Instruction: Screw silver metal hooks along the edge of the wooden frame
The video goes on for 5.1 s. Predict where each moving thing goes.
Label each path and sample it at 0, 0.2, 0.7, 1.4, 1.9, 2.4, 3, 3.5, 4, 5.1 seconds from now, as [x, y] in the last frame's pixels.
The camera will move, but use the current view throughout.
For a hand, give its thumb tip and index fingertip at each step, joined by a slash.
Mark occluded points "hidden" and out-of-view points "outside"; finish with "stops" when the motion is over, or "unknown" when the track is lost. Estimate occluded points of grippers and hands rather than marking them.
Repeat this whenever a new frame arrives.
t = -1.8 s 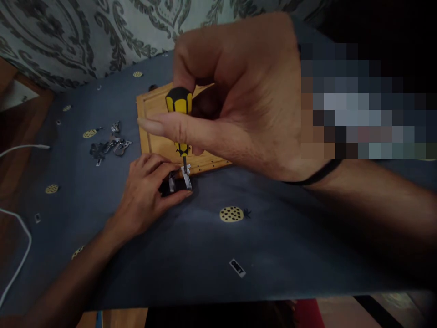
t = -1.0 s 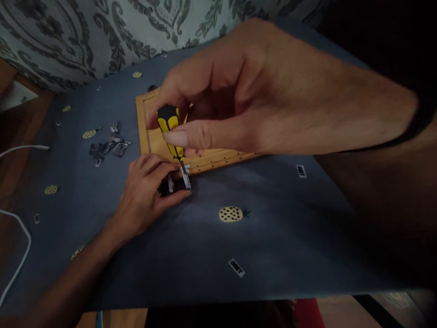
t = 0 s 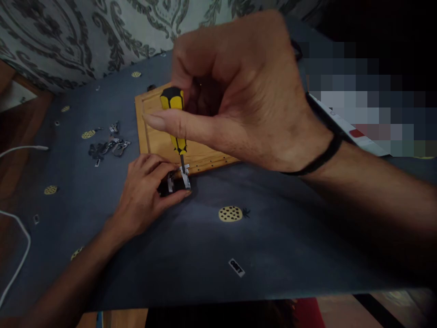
yellow and black screwdriver: [178, 137] [178, 138] [174, 142] [181, 137] [179, 139] [179, 145] [178, 137] [179, 144] [178, 146] [177, 139]
right hand: [134, 110]/[191, 107] [137, 109]/[197, 108] [165, 130]/[140, 119] [134, 108]/[199, 98] [140, 118]/[195, 107] [161, 147]/[162, 139] [130, 110]/[193, 108] unknown

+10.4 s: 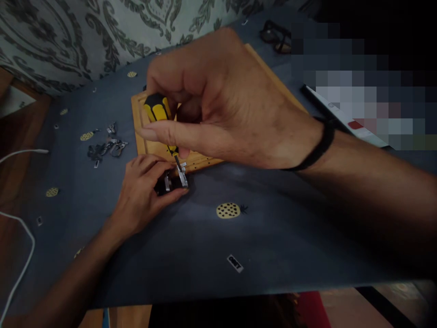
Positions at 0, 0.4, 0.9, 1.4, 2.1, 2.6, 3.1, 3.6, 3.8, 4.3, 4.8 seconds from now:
yellow and black screwdriver: [167, 135] [165, 140] [166, 140] [167, 138] [168, 137] [169, 146] [169, 109] [171, 99] [208, 114] [207, 126] [190, 143]
right hand: [132, 119]/[168, 119] [133, 137]/[158, 130] [131, 139]/[178, 124] unknown

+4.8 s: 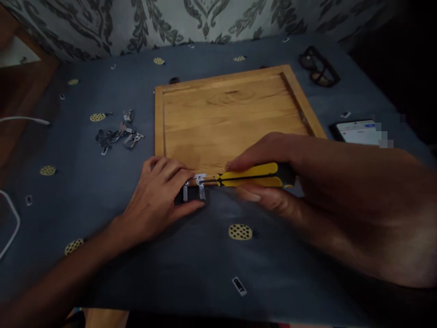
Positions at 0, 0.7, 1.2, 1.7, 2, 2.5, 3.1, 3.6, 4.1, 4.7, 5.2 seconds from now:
yellow and black screwdriver: [247, 177] [218, 162] [225, 164] [253, 161] [251, 171] [275, 169] [264, 164] [254, 164] [250, 170] [255, 170] [282, 151]
right hand: [227, 178]/[224, 176] [208, 163]/[207, 143] [226, 168]/[222, 147] [258, 154]/[240, 145] [246, 170]/[236, 160] [255, 178]/[257, 157] [245, 154]/[252, 163] [237, 163]/[241, 158] [231, 175]/[238, 161] [244, 175]/[245, 162] [276, 143]/[293, 145]

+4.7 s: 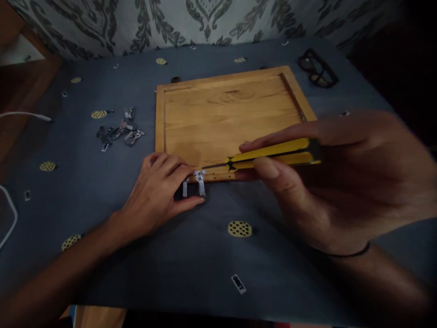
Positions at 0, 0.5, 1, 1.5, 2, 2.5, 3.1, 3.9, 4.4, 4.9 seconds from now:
yellow and black screwdriver: [258, 159] [289, 137] [268, 156] [254, 161] [225, 157] [236, 155] [224, 155] [222, 151] [216, 162] [217, 159]
right hand: [247, 163]/[247, 152] [280, 128]/[296, 131] [248, 157]/[278, 151] [240, 164]/[260, 156] [194, 172]/[221, 152] [212, 167]/[238, 146] [202, 164]/[218, 141] [211, 145]/[217, 135] [183, 169]/[226, 157] [200, 167]/[214, 152]

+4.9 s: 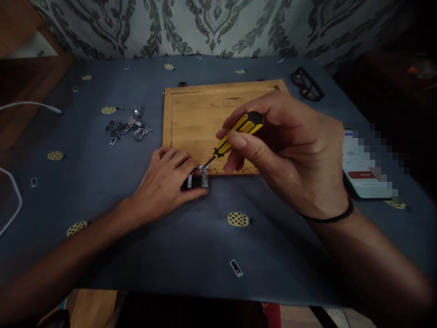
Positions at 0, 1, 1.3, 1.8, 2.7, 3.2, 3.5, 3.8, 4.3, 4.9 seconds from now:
yellow and black screwdriver: [232, 139] [238, 146] [260, 128] [268, 123] [229, 135] [229, 139] stops
left hand: [206, 189]/[197, 171] [205, 187]/[197, 170] [205, 188]/[197, 170] [203, 188]/[196, 171] [175, 133]/[171, 130] [194, 195]/[185, 167] [193, 195]/[184, 170] [193, 191]/[184, 173] [194, 189]/[184, 175] [196, 193]/[185, 174]
right hand: [217, 147]/[227, 138] [218, 154]/[231, 139] [253, 119]/[250, 126] [293, 88]/[284, 106] [241, 127]/[245, 121] [231, 133]/[230, 136] [201, 189]/[202, 165] [197, 195]/[197, 170] [200, 189]/[197, 171] [201, 189]/[197, 170]

